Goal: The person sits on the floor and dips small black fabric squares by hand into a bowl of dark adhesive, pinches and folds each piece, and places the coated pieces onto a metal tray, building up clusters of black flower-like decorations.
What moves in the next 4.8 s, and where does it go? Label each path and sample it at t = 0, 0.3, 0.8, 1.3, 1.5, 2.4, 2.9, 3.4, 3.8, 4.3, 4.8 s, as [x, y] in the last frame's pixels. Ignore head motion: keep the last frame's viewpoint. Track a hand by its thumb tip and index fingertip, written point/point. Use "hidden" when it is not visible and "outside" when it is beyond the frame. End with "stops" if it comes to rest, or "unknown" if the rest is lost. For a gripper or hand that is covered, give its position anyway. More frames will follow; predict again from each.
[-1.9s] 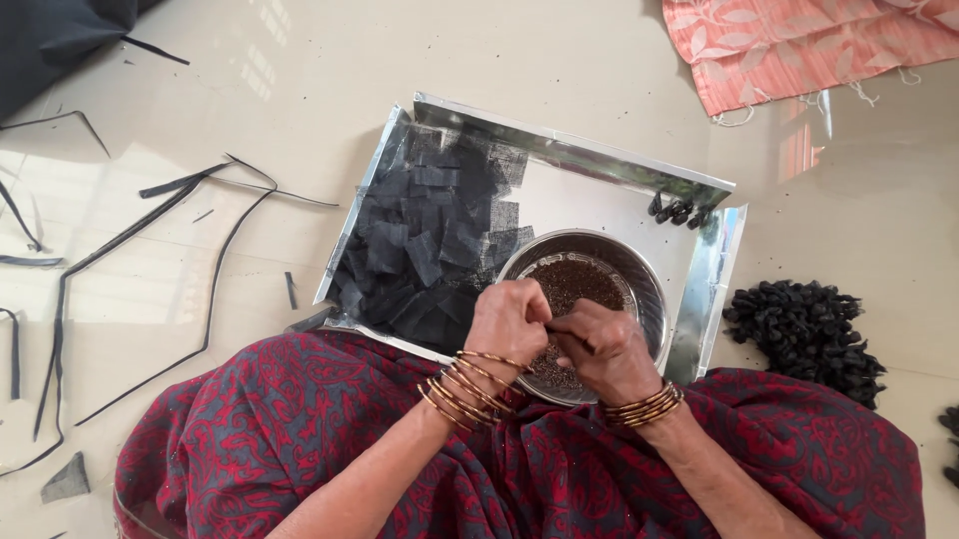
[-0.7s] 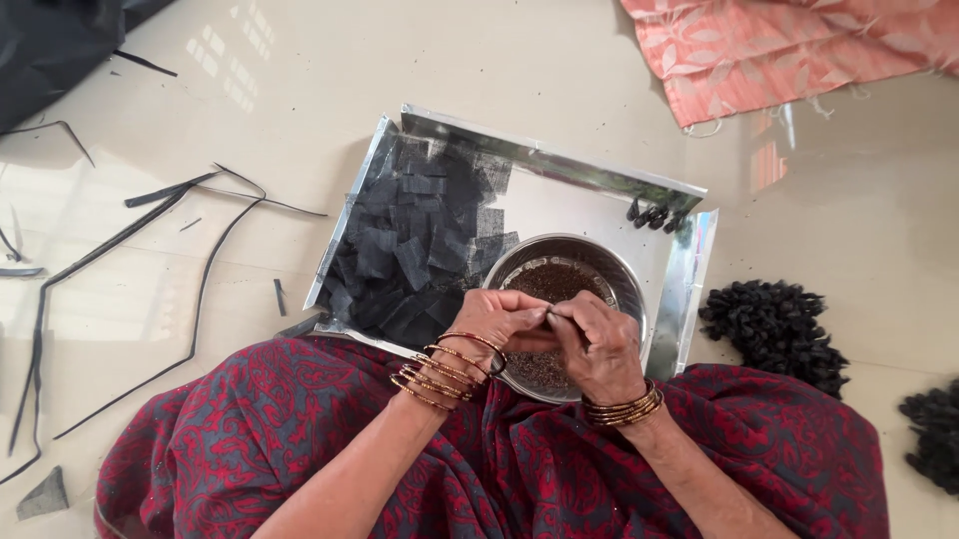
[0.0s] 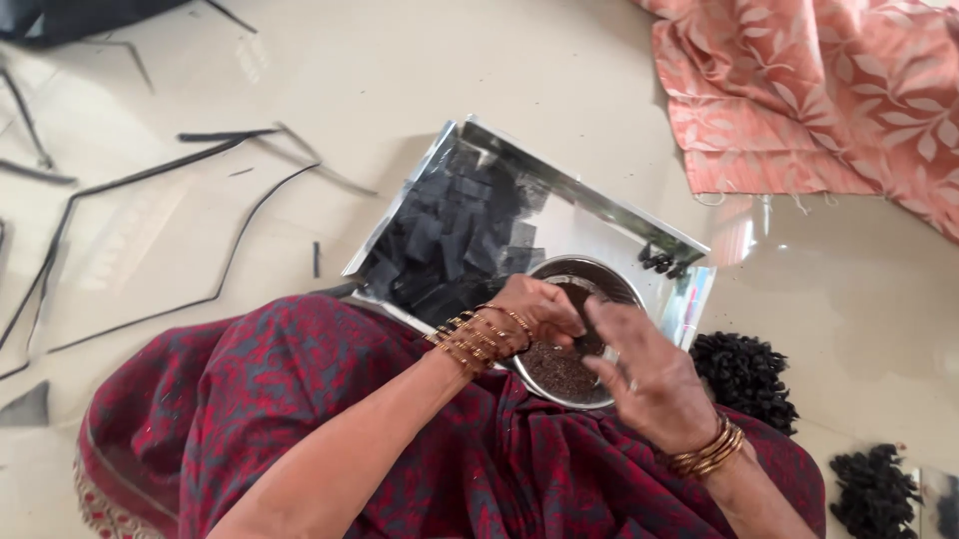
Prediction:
black fabric square twisted into a bud: [583, 335] [580, 350] [583, 355] [593, 356] [601, 355] [605, 353] [602, 353] [606, 350] [605, 358] stops
left hand: [571, 313]/[570, 321] [574, 330]/[570, 328] [577, 342]/[577, 340] [584, 348]/[582, 343] [591, 348]/[591, 341] [593, 341]/[591, 335] [595, 349]/[596, 342] [596, 345]/[599, 341] [594, 351]/[597, 344] [608, 357]/[610, 352] [604, 350]/[607, 348]
right hand: [593, 355]/[595, 304] [592, 367]/[581, 325] [601, 386]/[589, 332] [595, 361]/[602, 361] [612, 354]/[608, 364] [604, 368]/[607, 333] [608, 360]/[609, 360] [610, 355]/[615, 347] [626, 386]/[616, 359] [630, 356]/[630, 375] [641, 394]/[617, 355]

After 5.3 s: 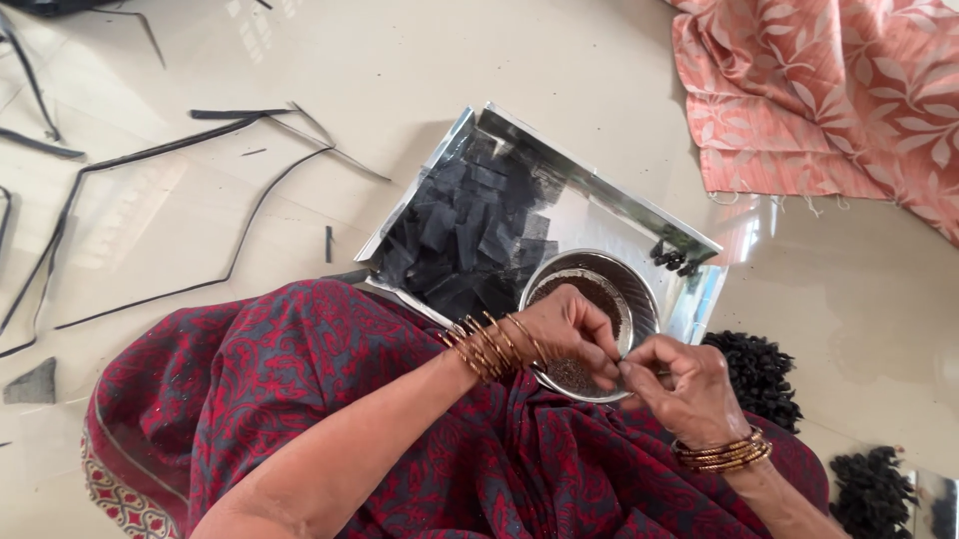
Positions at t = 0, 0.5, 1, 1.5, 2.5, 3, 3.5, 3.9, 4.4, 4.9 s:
black fabric square twisted into a bud: [620, 365] [617, 367] [623, 373] [604, 375] [615, 366] [616, 380] [615, 363] [616, 390] [617, 375] [617, 375]
left hand: [608, 366]/[614, 359] [603, 364]/[606, 357] [608, 380]/[614, 371] [599, 370]/[596, 353] [593, 374]/[616, 353] [600, 375]/[603, 372] [605, 349]/[605, 347] [606, 383]/[609, 378] stops
right hand: [627, 369]/[629, 372] [618, 384]/[621, 367] [632, 382]/[628, 396] [621, 400]/[610, 355] [618, 380]/[613, 391] [623, 378]/[627, 395] [621, 383]/[621, 348] [629, 406]/[629, 394] [635, 368]/[634, 382] [651, 401]/[630, 356]

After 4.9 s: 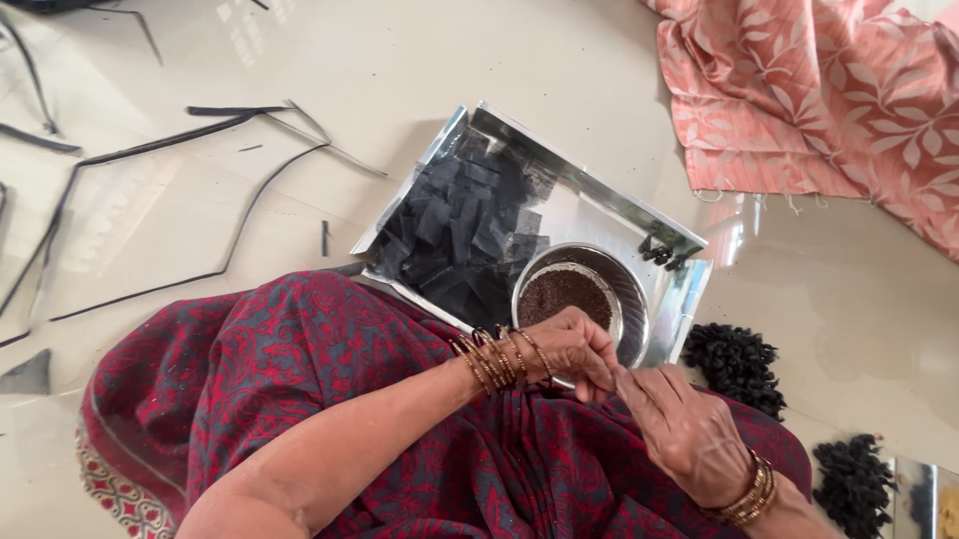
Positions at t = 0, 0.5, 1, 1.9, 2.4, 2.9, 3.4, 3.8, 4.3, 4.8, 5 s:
black fabric square twisted into a bud: [613, 382] [619, 394] [616, 387] [621, 406] [615, 365] [594, 291] [603, 285] [609, 280] stops
left hand: [607, 380]/[609, 381] [611, 380]/[611, 381] [606, 380]/[616, 375] [610, 409]/[613, 404] [605, 368]/[610, 361] [604, 293]/[600, 288] [612, 268]/[618, 278] [617, 269]/[619, 281] [626, 255]/[622, 264] [490, 297]/[499, 284] [507, 285]/[522, 268]
right hand: [646, 407]/[626, 362] [643, 408]/[632, 383] [628, 374]/[627, 387] [633, 419]/[633, 411] [630, 353]/[636, 379] [567, 353]/[566, 380] [541, 371]/[549, 382] [531, 380]/[539, 370] [538, 361]/[545, 379] [536, 391]/[543, 362] [536, 389]/[531, 374]

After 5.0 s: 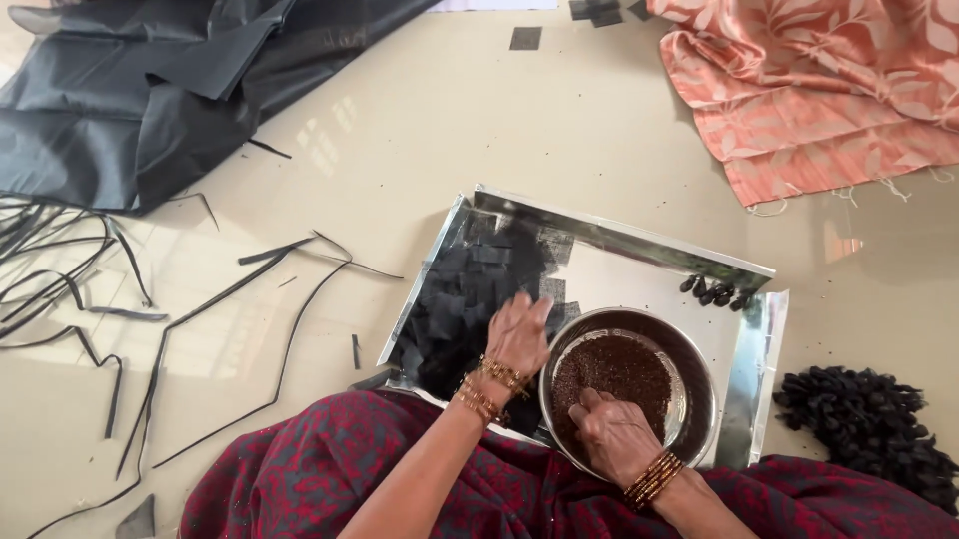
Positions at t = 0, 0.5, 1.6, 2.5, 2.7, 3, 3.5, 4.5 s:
small black fabric square: hidden [539, 305] [576, 411] [568, 403] [582, 403] [583, 406] [584, 406] [580, 393]
left hand: [533, 328]/[545, 307] [536, 302]/[530, 307] [569, 412]/[573, 405] [567, 412]/[582, 402] [568, 413]/[590, 402] [566, 413]/[589, 403] [568, 412]/[583, 404] [559, 386]/[567, 379]
right hand: [587, 431]/[579, 415] [602, 390]/[600, 394] [595, 408]/[580, 397] [593, 418]/[584, 396] [611, 393]/[608, 382] [606, 389]/[602, 392] [599, 401]/[594, 400] [604, 386]/[596, 379]

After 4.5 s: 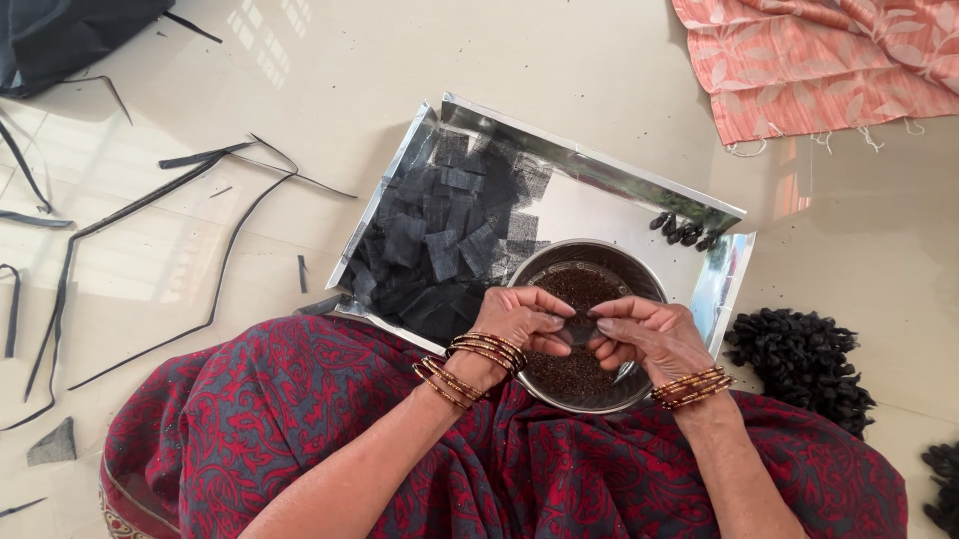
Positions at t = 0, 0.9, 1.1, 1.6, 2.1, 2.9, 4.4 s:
small black fabric square: [580, 328] [577, 322] [578, 321] [573, 321] [570, 327] [564, 328] [578, 361]
left hand: [558, 319]/[568, 312] [565, 322]/[568, 311] [567, 321]/[569, 314] [560, 323]/[560, 307] [559, 326]/[567, 305] [550, 315]/[550, 296] [576, 334]/[576, 332]
right hand: [606, 322]/[596, 314] [593, 334]/[585, 316] [593, 327]/[586, 315] [581, 339]/[572, 309] [579, 337]/[581, 330] [574, 326]/[571, 324] [582, 385]/[566, 336]

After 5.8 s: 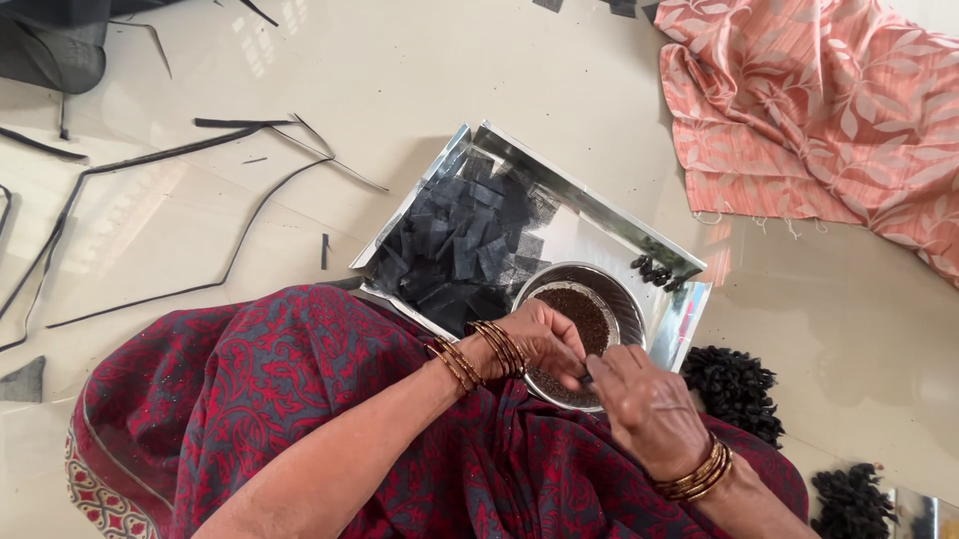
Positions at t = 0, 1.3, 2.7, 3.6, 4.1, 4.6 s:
small black fabric square: [586, 379] [583, 397] [588, 392] [592, 404] [605, 398] [600, 401]
left hand: [581, 364]/[580, 359] [571, 391]/[577, 387] [580, 389]/[578, 383] [585, 407]/[598, 399] [595, 396]/[590, 388] [591, 389]/[592, 392]
right hand: [601, 391]/[592, 358] [611, 433]/[595, 401] [614, 428]/[601, 396] [604, 404]/[606, 415] [615, 393]/[609, 408] [629, 433]/[615, 404]

